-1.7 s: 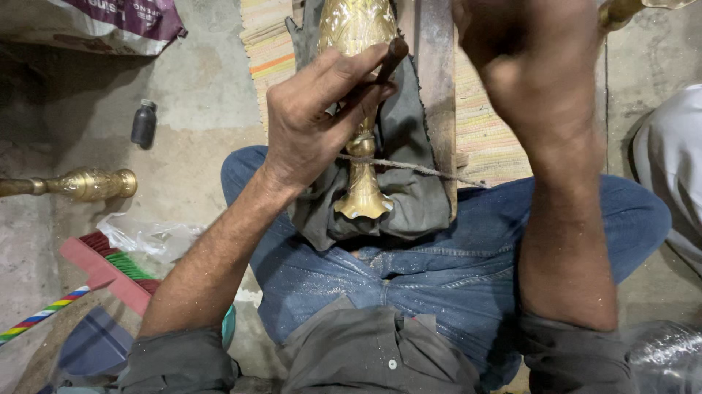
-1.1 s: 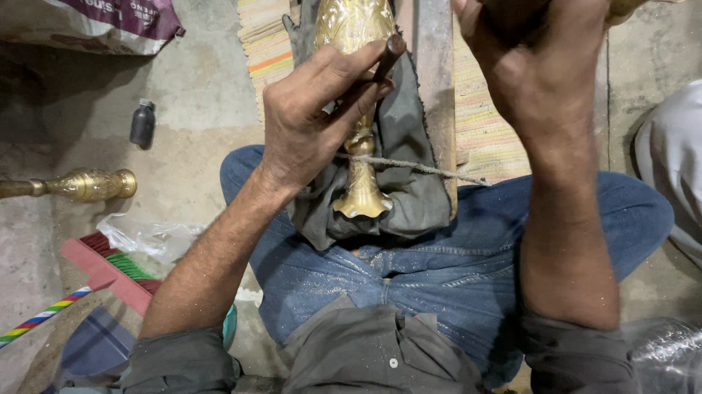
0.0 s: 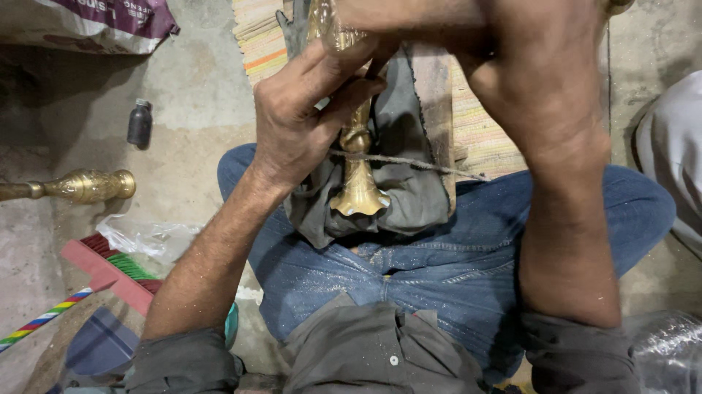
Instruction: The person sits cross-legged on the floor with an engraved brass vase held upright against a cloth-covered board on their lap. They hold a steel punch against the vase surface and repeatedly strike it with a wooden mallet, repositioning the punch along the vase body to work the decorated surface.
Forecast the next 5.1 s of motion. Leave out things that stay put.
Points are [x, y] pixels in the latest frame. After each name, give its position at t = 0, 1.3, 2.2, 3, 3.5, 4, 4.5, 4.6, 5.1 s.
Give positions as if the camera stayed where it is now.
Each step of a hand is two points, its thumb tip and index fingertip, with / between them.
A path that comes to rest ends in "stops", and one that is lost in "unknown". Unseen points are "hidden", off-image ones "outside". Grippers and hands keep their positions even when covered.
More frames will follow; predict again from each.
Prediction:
steel punch: [375, 63] [370, 65] [357, 64] hidden hidden [361, 71] [361, 67] [361, 67] hidden
wooden mallet: [422, 15] [493, 13] [406, 23] [420, 45] [389, 47] [464, 36] [377, 47] [479, 38] [378, 46]
left hand: [374, 87]/[367, 48] [374, 93]/[367, 51] [367, 86]/[357, 61] [360, 94]/[339, 60] [358, 93]/[340, 67] [367, 86]/[349, 53] [365, 86]/[355, 63] stops
right hand: [493, 41]/[491, 2] [484, 33]/[491, 34] [487, 31]/[502, 13] [491, 34]/[494, 32] [482, 39]/[488, 37] [466, 38]/[485, 40] [476, 37]/[486, 38] [469, 41]/[478, 41] [494, 47]/[498, 28]

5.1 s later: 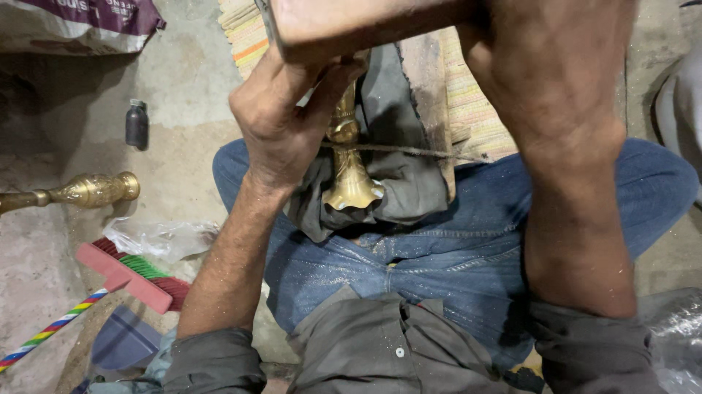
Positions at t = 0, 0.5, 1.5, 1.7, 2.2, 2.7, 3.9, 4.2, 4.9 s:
steel punch: hidden hidden hidden [339, 41] [366, 42] [363, 47] [368, 40] [364, 50] [353, 33]
wooden mallet: [367, 24] [367, 31] [390, 19] outside outside outside outside [407, 4] outside
left hand: [354, 71]/[338, 40] [351, 73]/[340, 52] [365, 75]/[341, 35] [348, 62]/[335, 22] [371, 62]/[359, 25] [371, 64]/[361, 40] [363, 68]/[358, 26] [370, 65]/[362, 30] [359, 61]/[355, 24]
right hand: [494, 14]/outside [478, 12]/[482, 0] outside outside outside outside outside outside outside

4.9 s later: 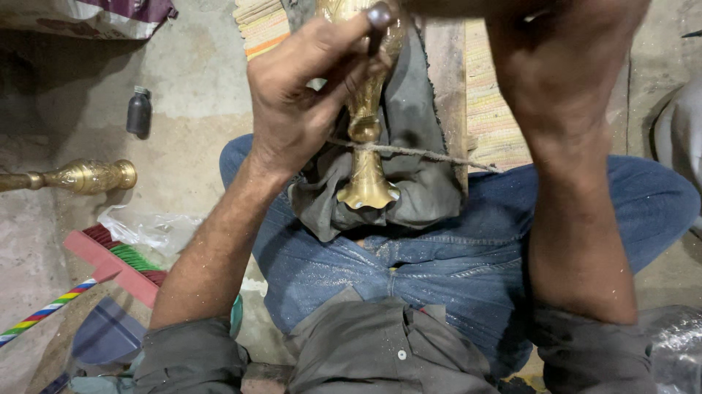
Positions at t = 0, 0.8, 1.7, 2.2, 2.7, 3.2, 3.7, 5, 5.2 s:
steel punch: [375, 38] [410, 46] [400, 50] [361, 41] [378, 32] [381, 22] [386, 18] [387, 25] [389, 29]
wooden mallet: [472, 7] [494, 4] [551, 2] outside hidden hidden hidden hidden hidden
left hand: [377, 66]/[379, 29] [403, 75]/[398, 38] [391, 78]/[382, 41] [382, 50]/[364, 19] [398, 57]/[374, 16] [402, 53]/[371, 17] [405, 52]/[376, 13] [405, 61]/[384, 30] [405, 67]/[382, 38]
right hand: [502, 4]/[524, 10] outside [548, 1]/outside outside outside [605, 5]/outside [596, 16]/[603, 4] [585, 36]/[593, 28] [588, 35]/[598, 24]

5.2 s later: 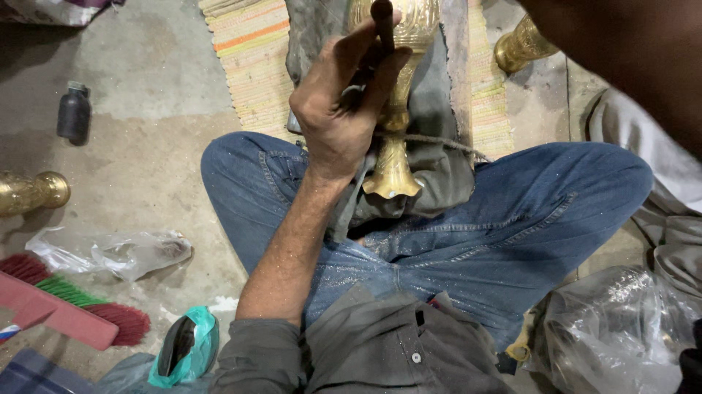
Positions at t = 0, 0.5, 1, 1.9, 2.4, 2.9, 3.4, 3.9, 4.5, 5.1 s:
steel punch: [385, 30] [387, 49] [376, 40] [391, 65] [390, 68] [359, 73] [306, 76] [410, 22] [410, 22] [414, 14]
wooden mallet: hidden [406, 19] hidden hidden [423, 38] [447, 26] [472, 13] outside [502, 22] [512, 19]
left hand: [398, 66]/[379, 37] [398, 70]/[377, 36] [392, 70]/[367, 35] [403, 86]/[382, 54] [401, 83]/[375, 49] [381, 81]/[367, 56] [324, 87]/[310, 58] [414, 51]/outside [408, 51]/[409, 9] [412, 40]/outside
right hand: [548, 45]/[559, 36] [547, 48]/[560, 40] [546, 54]/[558, 46] [540, 62]/[555, 55] [538, 62]/[554, 53] unknown

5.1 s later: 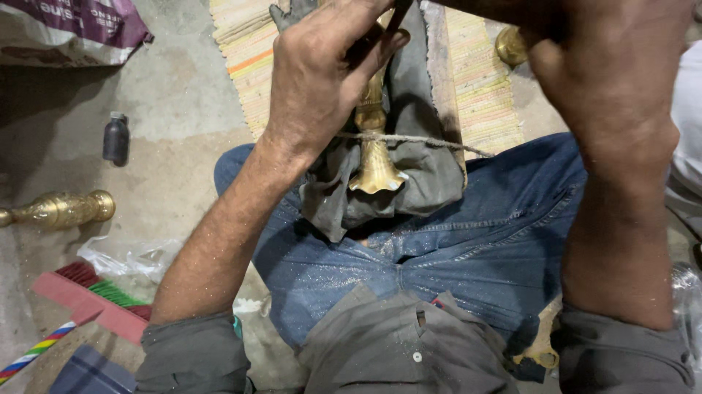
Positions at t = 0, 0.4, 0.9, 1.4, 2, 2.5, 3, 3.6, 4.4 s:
steel punch: [397, 19] [399, 27] [401, 33] [399, 32] [398, 28] [397, 30] [395, 33] [397, 42] [400, 40]
wooden mallet: [505, 11] [558, 20] [576, 26] [558, 27] [555, 29] [548, 24] [521, 31] [571, 33] [558, 36]
left hand: [400, 44]/outside [400, 56]/[399, 6] [399, 60]/[396, 15] [402, 56]/[391, 24] [401, 55]/[388, 24] [403, 50]/[385, 27] [397, 58]/[389, 25] [399, 69]/[394, 22] [400, 66]/[390, 31]
right hand: [570, 29]/[550, 23] [563, 34]/[547, 29] [562, 36]/[549, 34] [564, 37]/[556, 36] [560, 39]/[558, 44] [556, 40]/[550, 50] [551, 42]/[555, 60] [550, 42]/[555, 69] [549, 49]/[553, 51]

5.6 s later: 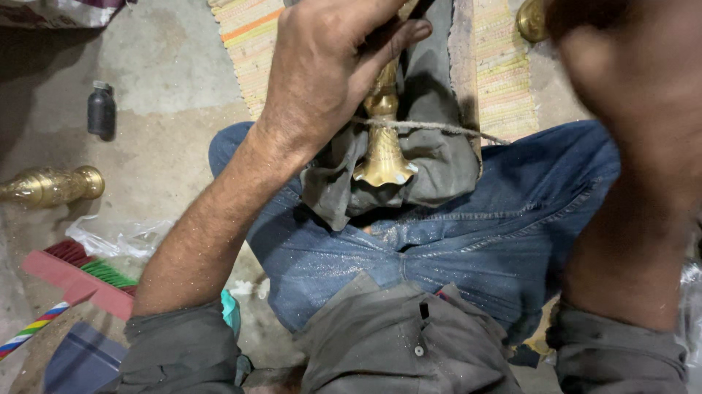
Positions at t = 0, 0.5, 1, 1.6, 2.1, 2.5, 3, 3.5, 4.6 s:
steel punch: [420, 10] [420, 10] [416, 12] [417, 19] [422, 20] [425, 17] [420, 27] [432, 24] [297, 102]
wooden mallet: [587, 13] [562, 13] [599, 13] [607, 11] [544, 17] [598, 14] [527, 18] [629, 18] outside
engraved brass vase: [382, 81] [382, 81] [382, 81] [382, 81] [382, 81] [382, 81] [382, 81] [382, 81] [383, 32]
left hand: [417, 40]/[405, 8] [420, 41]/[414, 1] [417, 46]/outside [409, 57]/[410, 2] [410, 56]/[415, 2] [415, 54]/[421, 4] [408, 65]/[419, 14] [419, 63]/[429, 12] [310, 107]/[297, 83]
right hand: [581, 25]/[581, 30] [589, 32]/[584, 29] [586, 44]/[587, 34] [588, 32]/[590, 38] [587, 39]/[594, 28] [592, 43]/[594, 27] [600, 37]/[603, 22] [588, 39]/[600, 12] outside

